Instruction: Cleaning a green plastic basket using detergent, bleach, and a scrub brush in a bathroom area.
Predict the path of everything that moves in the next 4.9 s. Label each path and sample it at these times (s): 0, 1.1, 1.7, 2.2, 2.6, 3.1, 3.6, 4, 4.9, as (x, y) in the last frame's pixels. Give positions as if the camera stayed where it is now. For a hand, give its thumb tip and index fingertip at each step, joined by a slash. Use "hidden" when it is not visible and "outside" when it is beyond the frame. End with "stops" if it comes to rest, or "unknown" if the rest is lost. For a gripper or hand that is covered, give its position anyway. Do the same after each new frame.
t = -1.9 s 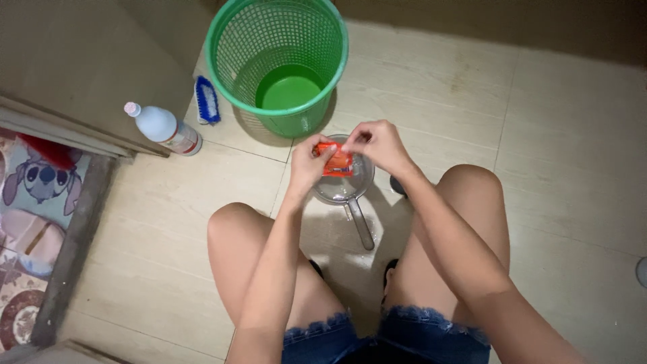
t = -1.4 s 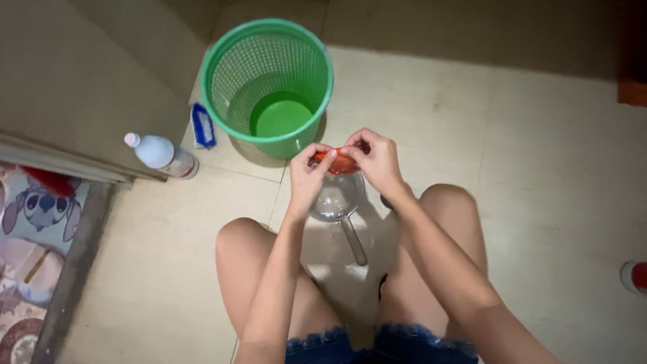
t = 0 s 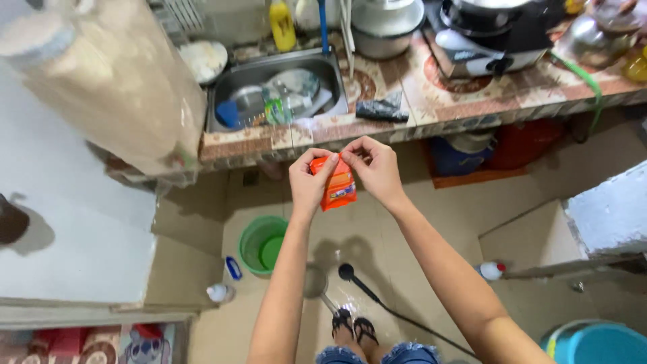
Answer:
orange detergent sachet: (336, 182) outside outside (377, 1) (375, 47) (357, 65) (354, 71) (347, 73) (335, 69)
green-handled scissors: hidden outside outside outside (397, 9) (384, 44) (385, 55) (375, 57) (367, 32)
left hand: (336, 157)/(333, 158) outside outside outside (361, 28)/(362, 24) (348, 46)/(346, 46) (346, 47)/(346, 49) (340, 50)/(340, 52) (330, 45)/(330, 46)
right hand: (345, 153)/(347, 153) outside outside outside (395, 16)/outside (396, 59)/(396, 58) (395, 63)/(396, 75) (387, 65)/(389, 76) (371, 43)/(367, 47)

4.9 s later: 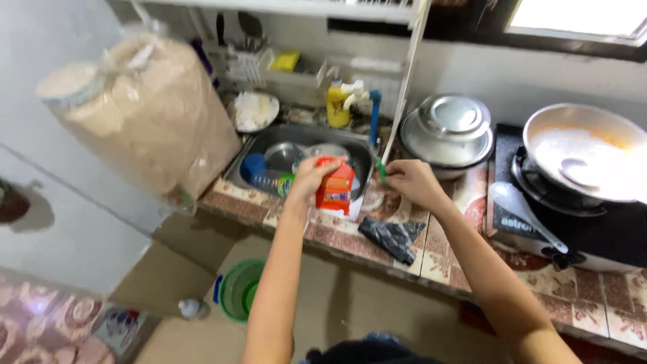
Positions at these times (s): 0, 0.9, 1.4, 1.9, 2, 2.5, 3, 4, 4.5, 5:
orange detergent sachet: (336, 185) outside outside (389, 63) (348, 105) (233, 250) (233, 307) (307, 283) (312, 272) (310, 271)
green-handled scissors: (380, 167) outside outside hidden hidden hidden hidden hidden hidden hidden
left hand: (339, 161)/(344, 158) outside outside (374, 8)/(383, 2) (333, 60)/(340, 55) (230, 231)/(232, 229) (196, 306)/(203, 295) (296, 282)/(296, 282) (304, 278)/(304, 275) (302, 276)/(301, 276)
right hand: (383, 177)/(380, 177) outside outside outside outside (262, 236)/(241, 250) (244, 305)/(238, 297) (309, 284)/(311, 277) (311, 275)/(314, 266) (310, 276)/(313, 271)

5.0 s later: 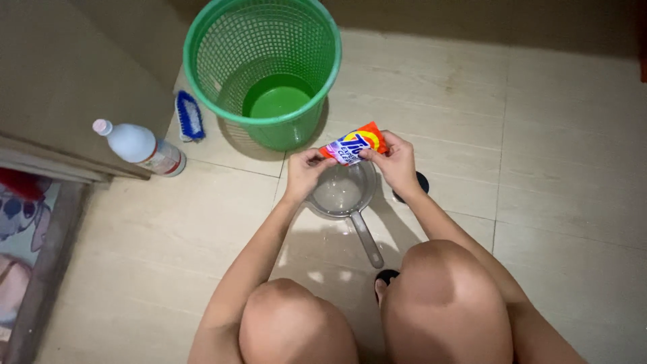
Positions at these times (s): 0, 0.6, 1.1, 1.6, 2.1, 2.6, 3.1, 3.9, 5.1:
orange detergent sachet: (354, 145) (354, 150) (351, 153) (350, 155) (353, 152) (352, 152) (350, 151) (350, 156) (140, 197)
white bleach bottle: (143, 148) (143, 148) (143, 148) (143, 148) (143, 148) (143, 148) (143, 148) (143, 148) (134, 173)
left hand: (334, 161)/(331, 161) (331, 163)/(326, 164) (332, 163)/(325, 163) (333, 167)/(329, 165) (331, 163)/(326, 162) (330, 162)/(325, 162) (330, 161)/(326, 159) (329, 165)/(324, 165) (142, 186)/(138, 186)
right hand: (362, 151)/(365, 140) (360, 154)/(364, 145) (361, 156)/(365, 145) (361, 157)/(365, 145) (360, 156)/(365, 145) (360, 155)/(364, 144) (360, 153)/(366, 144) (361, 156)/(365, 148) (181, 184)/(187, 173)

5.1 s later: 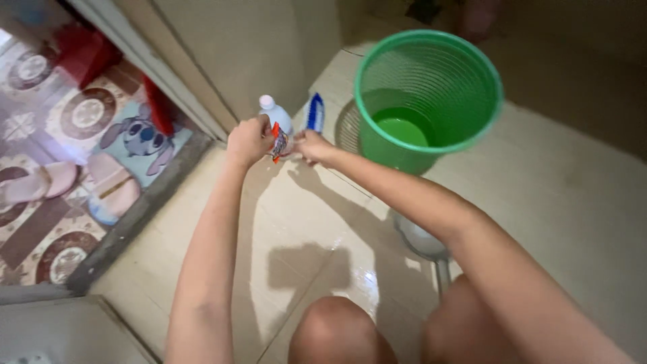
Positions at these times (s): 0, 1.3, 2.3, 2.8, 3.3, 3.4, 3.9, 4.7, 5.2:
orange detergent sachet: (278, 143) (264, 141) (259, 126) stops
white bleach bottle: (277, 120) (313, 148) (349, 156) (545, 211) (579, 236) (574, 237) (558, 229) (557, 220) (552, 214)
left hand: (271, 134)/(267, 132) (252, 140)/(252, 139) (342, 192)/(329, 156) (449, 234)/(435, 180) (378, 222)/(370, 203) (382, 219)/(373, 205) (385, 221)/(377, 212) stops
right hand: (290, 147)/(295, 140) (317, 155)/(314, 137) (342, 192)/(349, 143) (481, 243)/(497, 175) (531, 239)/(524, 199) (531, 236)/(521, 199) (533, 223)/(522, 201) (521, 208)/(514, 196) (518, 205)/(511, 194)

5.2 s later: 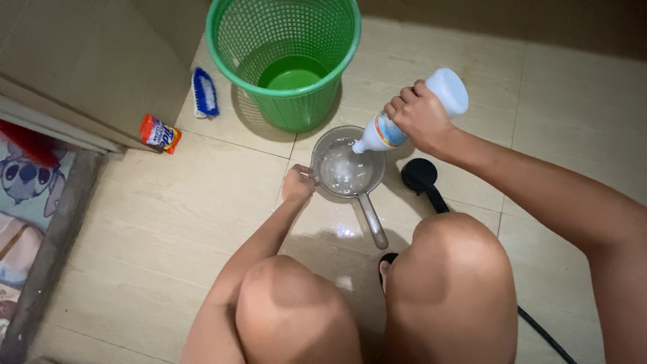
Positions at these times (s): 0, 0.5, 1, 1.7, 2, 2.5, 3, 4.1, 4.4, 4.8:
white bleach bottle: (407, 114) (409, 112) (395, 125) (407, 133) (417, 119) (406, 126) (411, 126) (370, 144) (290, 127) (190, 133)
left hand: (317, 179)/(309, 174) (318, 180)/(310, 174) (317, 179)/(311, 174) (316, 177)/(310, 175) (317, 177)/(310, 175) (318, 179)/(310, 174) (317, 178)/(309, 173) (350, 170)/(337, 154) (319, 153)/(281, 134) (225, 141)/(182, 133)
right hand: (407, 117)/(398, 109) (407, 116)/(399, 107) (388, 129)/(382, 122) (398, 142)/(392, 134) (408, 126)/(402, 117) (396, 133)/(391, 124) (401, 134)/(395, 125) (377, 174)/(374, 128) (302, 163)/(310, 117) (239, 169)/(226, 116)

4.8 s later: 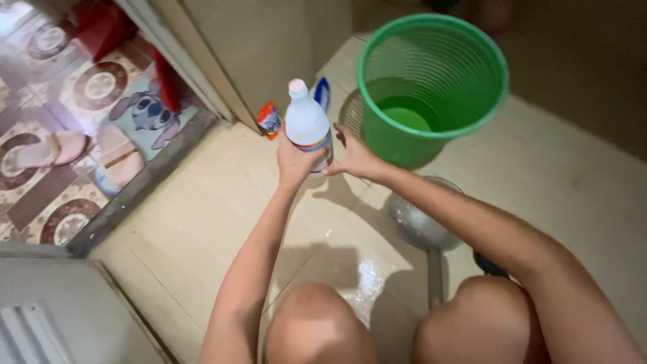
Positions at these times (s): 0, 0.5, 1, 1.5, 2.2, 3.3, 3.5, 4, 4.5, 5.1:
white bleach bottle: (308, 127) (295, 121) (307, 101) stops
left hand: (328, 146)/(293, 123) (312, 141)/(278, 119) (369, 169)/(362, 170) (390, 192)/(397, 175) (390, 189)/(395, 178) (392, 193)/(395, 182) (393, 192)/(395, 183) (392, 191)/(396, 180) (391, 191)/(394, 178) (399, 139)/(402, 151)
right hand: (326, 175)/(334, 124) (350, 178)/(349, 161) (411, 205)/(413, 208) (406, 212)/(402, 205) (409, 214)/(400, 206) (409, 211)/(405, 207) (403, 216)/(400, 214) (412, 208)/(410, 207) (409, 196)/(408, 198) (428, 120)/(440, 137)

